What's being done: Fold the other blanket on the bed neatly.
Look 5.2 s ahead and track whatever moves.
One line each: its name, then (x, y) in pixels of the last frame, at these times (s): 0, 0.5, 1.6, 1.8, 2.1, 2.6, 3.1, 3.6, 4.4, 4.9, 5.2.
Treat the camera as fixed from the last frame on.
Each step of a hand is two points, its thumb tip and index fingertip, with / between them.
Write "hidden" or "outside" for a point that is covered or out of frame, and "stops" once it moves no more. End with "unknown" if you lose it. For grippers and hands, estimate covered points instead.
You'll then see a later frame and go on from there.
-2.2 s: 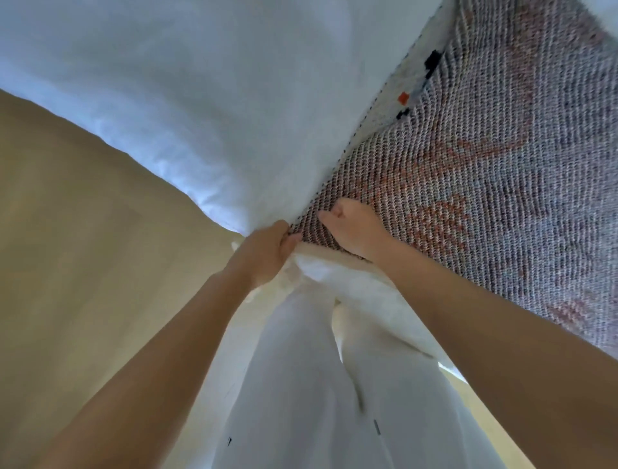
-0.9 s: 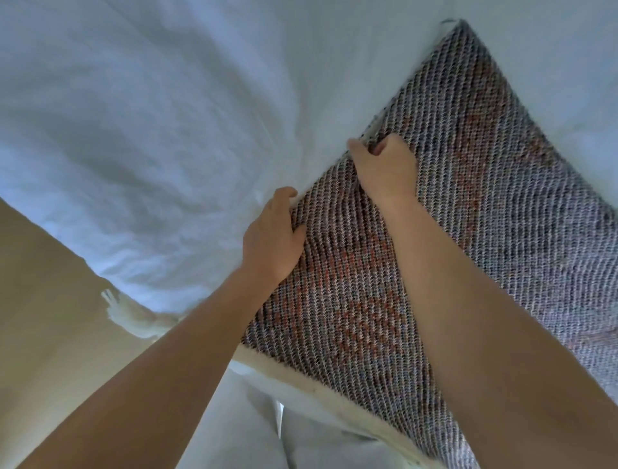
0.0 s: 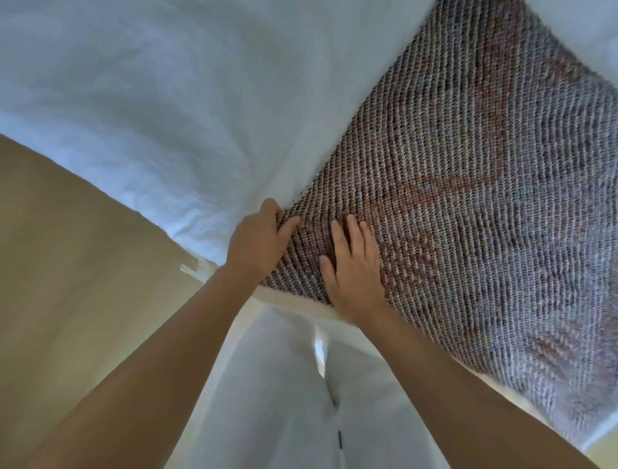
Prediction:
gray and orange woven blanket: (478, 203) (506, 242) (608, 293) outside (566, 266) (478, 196) (444, 169) (429, 170) (451, 184) (456, 171) (460, 165)
left hand: (297, 213)/(276, 219) (384, 319)/(394, 296) (587, 390)/(563, 365) (581, 390)/(587, 404) (491, 349)/(506, 366) (331, 244)/(319, 245) (259, 288)/(259, 280) (221, 290)/(228, 274) (396, 119)/(379, 98) (426, 29)/(409, 40) outside
right hand: (324, 253)/(335, 223) (412, 343)/(422, 319) outside outside (584, 313)/(578, 332) (385, 175)/(390, 199) (292, 216)/(302, 243) (278, 224)/(279, 245) (420, 112)/(428, 122) (482, 51)/(493, 31) (478, 58)/(503, 21)

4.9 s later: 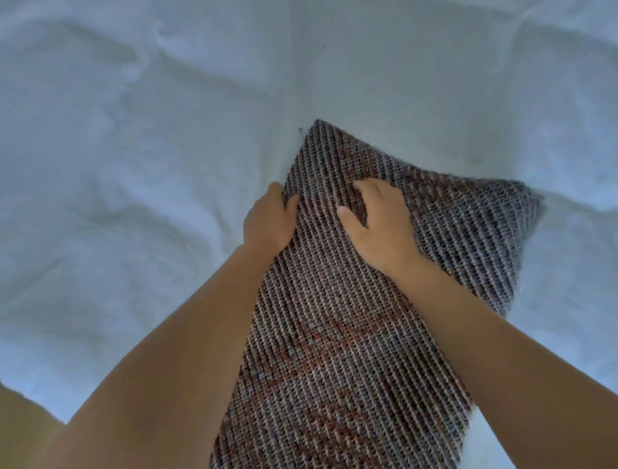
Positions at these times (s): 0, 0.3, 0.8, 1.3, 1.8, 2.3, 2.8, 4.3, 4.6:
gray and orange woven blanket: (362, 309) (365, 303) (367, 303) (368, 305) (366, 312) (350, 378) outside (316, 417) (314, 423)
left hand: (295, 191)/(284, 201) (337, 151)/(319, 150) (355, 175)/(372, 134) (374, 188)/(360, 159) (379, 191)/(352, 159) (323, 212)/(306, 186) outside (260, 457)/(217, 400) (252, 399)/(206, 356)
right hand: (340, 203)/(354, 180) (346, 205)/(362, 169) (429, 198)/(465, 187) (469, 202)/(510, 217) (440, 210)/(474, 182) (505, 274)/(547, 274) outside outside/(385, 456) (376, 454)/(460, 467)

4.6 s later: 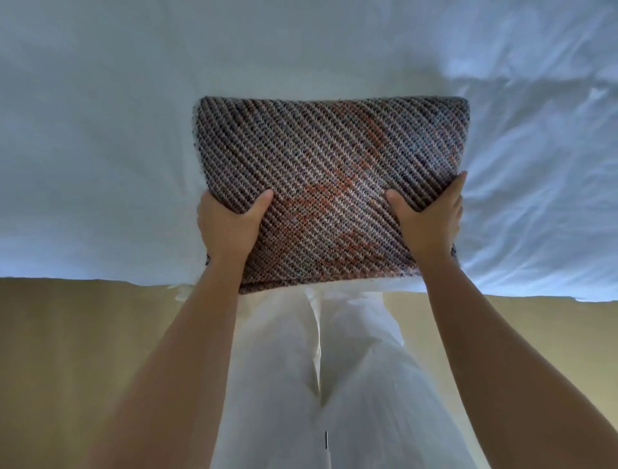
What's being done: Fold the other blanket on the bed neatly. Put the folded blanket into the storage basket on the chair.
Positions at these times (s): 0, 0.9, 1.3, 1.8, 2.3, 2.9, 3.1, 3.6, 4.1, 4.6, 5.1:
gray and orange woven blanket: (330, 191) outside outside outside outside outside outside outside outside outside outside
left hand: (270, 190)/(213, 187) outside outside outside outside outside outside outside outside outside outside
right hand: (389, 189)/(457, 172) outside outside outside outside outside outside outside outside outside outside

